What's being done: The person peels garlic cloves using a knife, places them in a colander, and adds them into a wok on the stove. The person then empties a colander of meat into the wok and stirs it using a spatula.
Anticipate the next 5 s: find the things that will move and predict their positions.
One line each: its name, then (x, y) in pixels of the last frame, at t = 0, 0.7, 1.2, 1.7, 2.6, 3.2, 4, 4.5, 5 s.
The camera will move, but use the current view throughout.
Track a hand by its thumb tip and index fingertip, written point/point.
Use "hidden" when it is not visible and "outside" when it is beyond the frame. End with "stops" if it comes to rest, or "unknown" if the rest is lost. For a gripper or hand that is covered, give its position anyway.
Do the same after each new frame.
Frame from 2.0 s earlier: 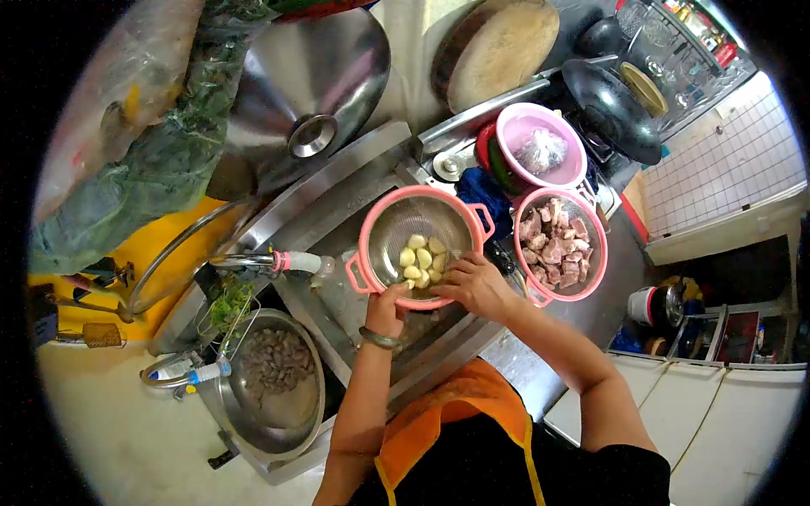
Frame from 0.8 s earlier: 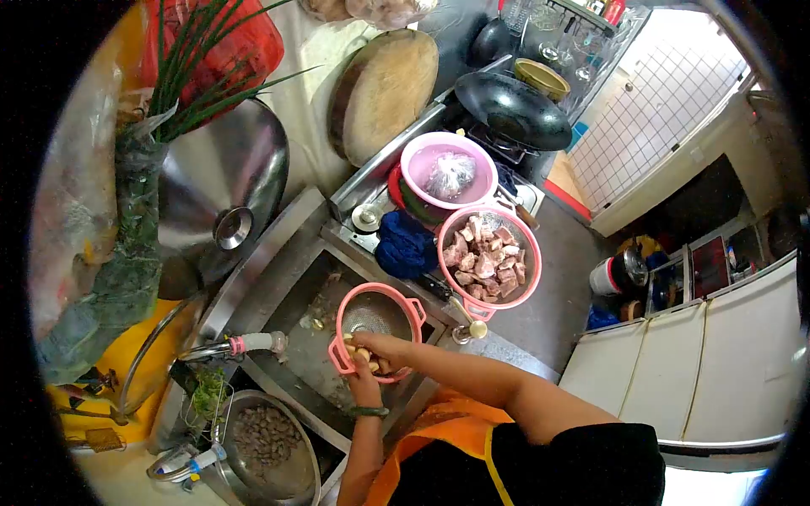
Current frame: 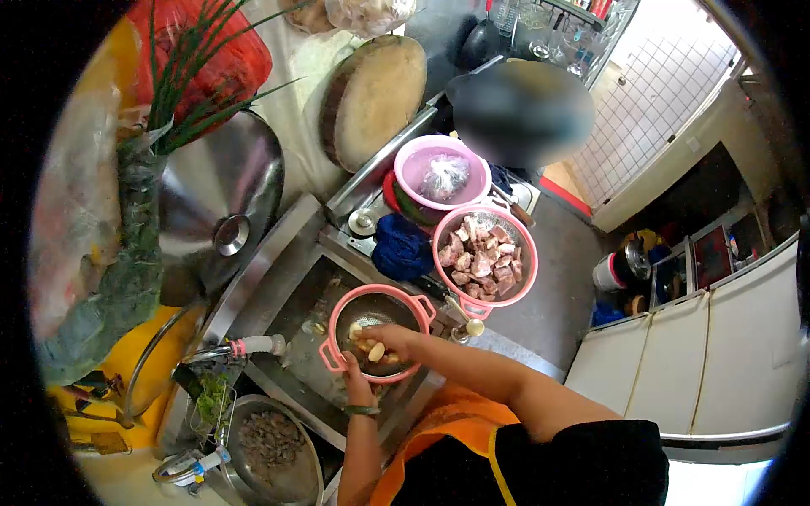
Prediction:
small pink-rimmed steel colander: (377, 333) (397, 281) (392, 278) (392, 283) (373, 343) (371, 280) (381, 216) stops
peeled garlic cloves: (373, 348) (394, 277) (511, 122) (504, 134) hidden hidden (507, 124) stops
long metal spatula: (504, 197) (504, 197) (504, 197) (504, 197) (504, 197) (504, 197) (512, 182) (562, 217) (601, 140)
left hand: (345, 352)/(352, 350) (369, 313)/(370, 310) (366, 315)/(367, 310) (365, 321)/(365, 316) (348, 375)/(355, 363) (357, 308)/(358, 304) (367, 251)/(370, 257) (398, 289)/(387, 284) (494, 261)/(488, 256)
right hand: (359, 330)/(359, 339) (385, 256)/(381, 268) (515, 102)/(510, 106) (504, 121)/(506, 119) (562, 425)/(561, 431) (555, 244)/(555, 245) (536, 217)/(534, 219) (589, 273)/(590, 274) (631, 169)/(625, 161)

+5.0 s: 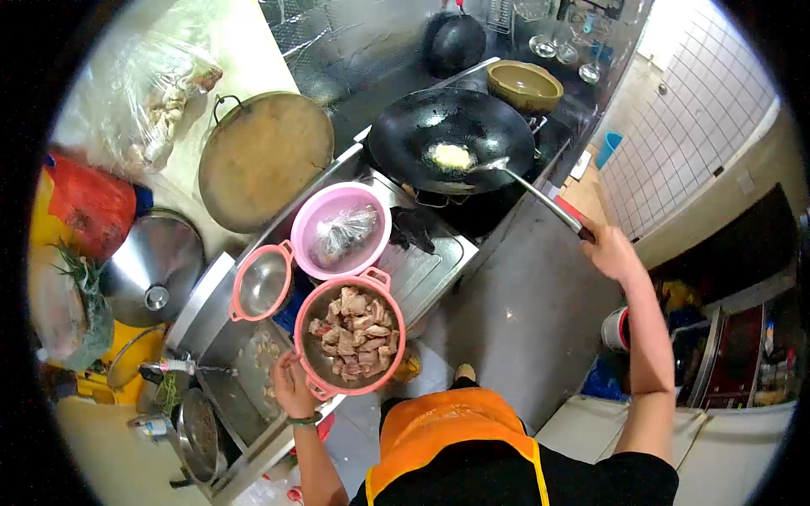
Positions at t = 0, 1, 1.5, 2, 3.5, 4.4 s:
large pink-rimmed steel colander: (349, 334) (349, 334) (349, 334) (349, 334) (373, 350) (372, 174)
chunks of meat: (353, 334) (353, 334) (353, 334) (353, 334) (380, 348) (364, 187)
long metal spatula: (534, 192) (480, 149) (470, 184) (462, 183) (496, 186) (540, 164)
left hand: (293, 363)/(292, 356) (360, 415)/(352, 406) (375, 410)/(370, 401) (382, 420)/(378, 412) (378, 402)/(379, 391) (341, 202)/(342, 195)
right hand: (587, 243)/(584, 226) (518, 176)/(517, 183) (512, 214)/(512, 218) (491, 213)/(493, 219) (530, 215)/(530, 207) (585, 193)/(577, 176)

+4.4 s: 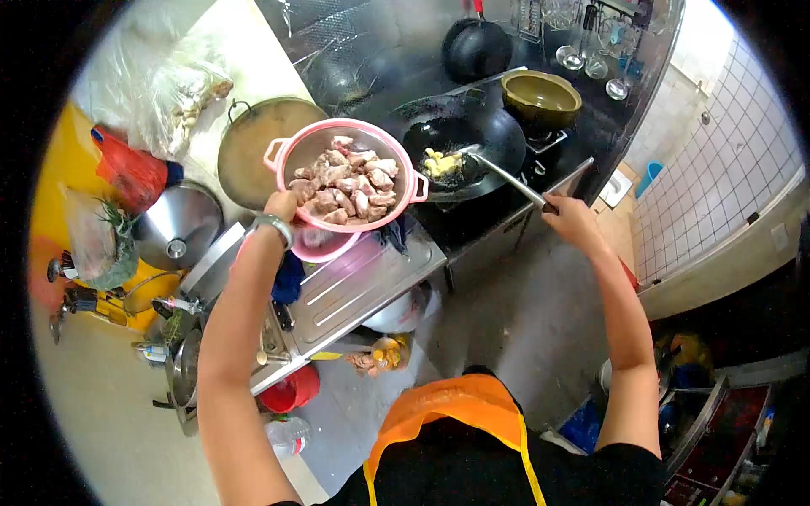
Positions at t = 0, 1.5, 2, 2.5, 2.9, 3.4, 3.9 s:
large pink-rimmed steel colander: (346, 175) (424, 96) (332, 170) (319, 315) (324, 315) (305, 306) (305, 306)
chunks of meat: (344, 185) (438, 151) stops
long metal spatula: (508, 178) (520, 178) (495, 148) (421, 168) (452, 172) (482, 194) (476, 139)
left hand: (301, 198)/(306, 192) (402, 90)/(402, 68) (300, 211)/(301, 217) (316, 358)/(314, 353) (321, 354)/(319, 349) (331, 367)/(331, 360) (366, 418)/(363, 416)
right hand: (547, 214)/(545, 194) (569, 203)/(559, 196) (551, 164)/(546, 148) (442, 166)/(448, 163) (483, 186)/(485, 191) (538, 202)/(543, 211) (504, 156)/(503, 147)

